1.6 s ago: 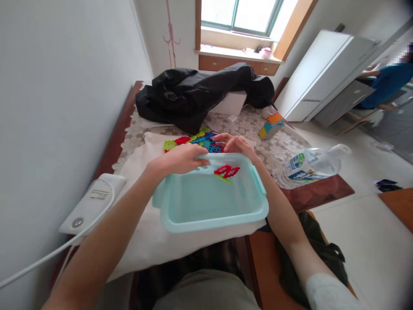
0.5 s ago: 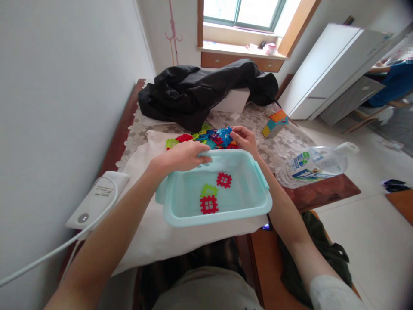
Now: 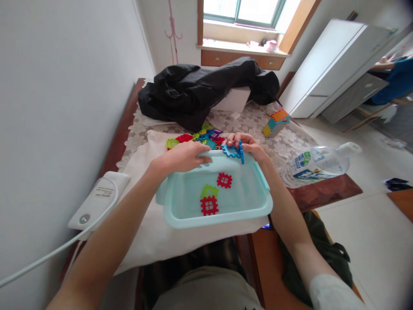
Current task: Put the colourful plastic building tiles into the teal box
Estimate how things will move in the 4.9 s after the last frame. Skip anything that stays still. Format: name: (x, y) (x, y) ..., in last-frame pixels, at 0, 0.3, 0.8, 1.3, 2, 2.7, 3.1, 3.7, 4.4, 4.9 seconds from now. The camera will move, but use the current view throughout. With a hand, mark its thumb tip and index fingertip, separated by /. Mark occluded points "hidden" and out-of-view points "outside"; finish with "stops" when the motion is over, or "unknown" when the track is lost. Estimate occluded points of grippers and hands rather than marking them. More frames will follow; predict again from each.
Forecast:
bunch of blue tiles: (234, 151) (223, 186) stops
bunch of red tiles: hidden hidden hidden hidden (223, 144) (226, 142) (230, 139) (243, 133) (244, 151) (241, 159)
right hand: (240, 147)/(238, 146) (241, 147)/(230, 138) (219, 150)/(215, 142) (221, 152)/(215, 142) (222, 151)/(220, 150) (222, 144)/(221, 140) (228, 136)/(228, 131) (246, 123)/(242, 124) (241, 139)/(235, 137) (236, 146)/(230, 146)

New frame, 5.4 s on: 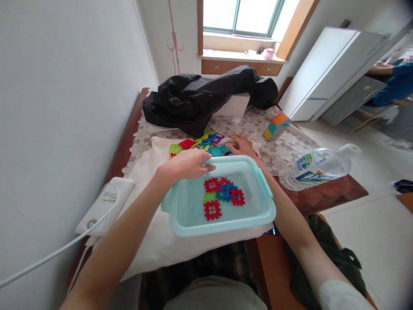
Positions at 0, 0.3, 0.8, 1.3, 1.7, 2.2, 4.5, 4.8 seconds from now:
grey window tile: (227, 140) (229, 142) (242, 152) (216, 184) stops
teal square tile: hidden (219, 151) (219, 151) (220, 146) (233, 135) (196, 207) stops
right hand: (226, 144)/(227, 136) (228, 146)/(225, 146) (245, 139)/(239, 141) (220, 156)/(220, 154) (239, 138)/(236, 141) (222, 151)/(219, 145) (225, 147)/(223, 150) (231, 138)/(230, 141)

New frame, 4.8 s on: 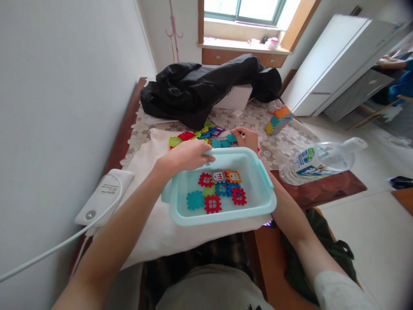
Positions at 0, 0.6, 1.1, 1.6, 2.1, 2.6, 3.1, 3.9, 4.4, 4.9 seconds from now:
teal square tile: (231, 139) (210, 196) stops
teal square tile: (223, 144) (223, 144) (222, 142) (234, 126) (229, 202) stops
orange square tile: hidden hidden hidden (239, 134) (237, 141) (232, 175) stops
teal square tile: hidden hidden hidden (216, 143) (216, 143) (216, 143) (222, 138) (236, 190) stops
right hand: (232, 130)/(231, 134) (245, 123)/(234, 138) (226, 143)/(223, 141) (240, 124)/(240, 123) (243, 140)/(237, 131) (222, 140)/(219, 139) (221, 141)/(222, 137) (219, 146)/(217, 144) unknown

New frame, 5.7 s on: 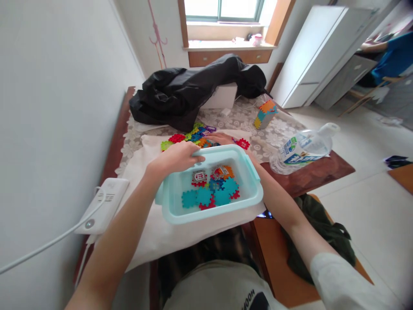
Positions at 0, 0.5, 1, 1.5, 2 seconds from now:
red square tile: hidden hidden (218, 142) (221, 137) (236, 130)

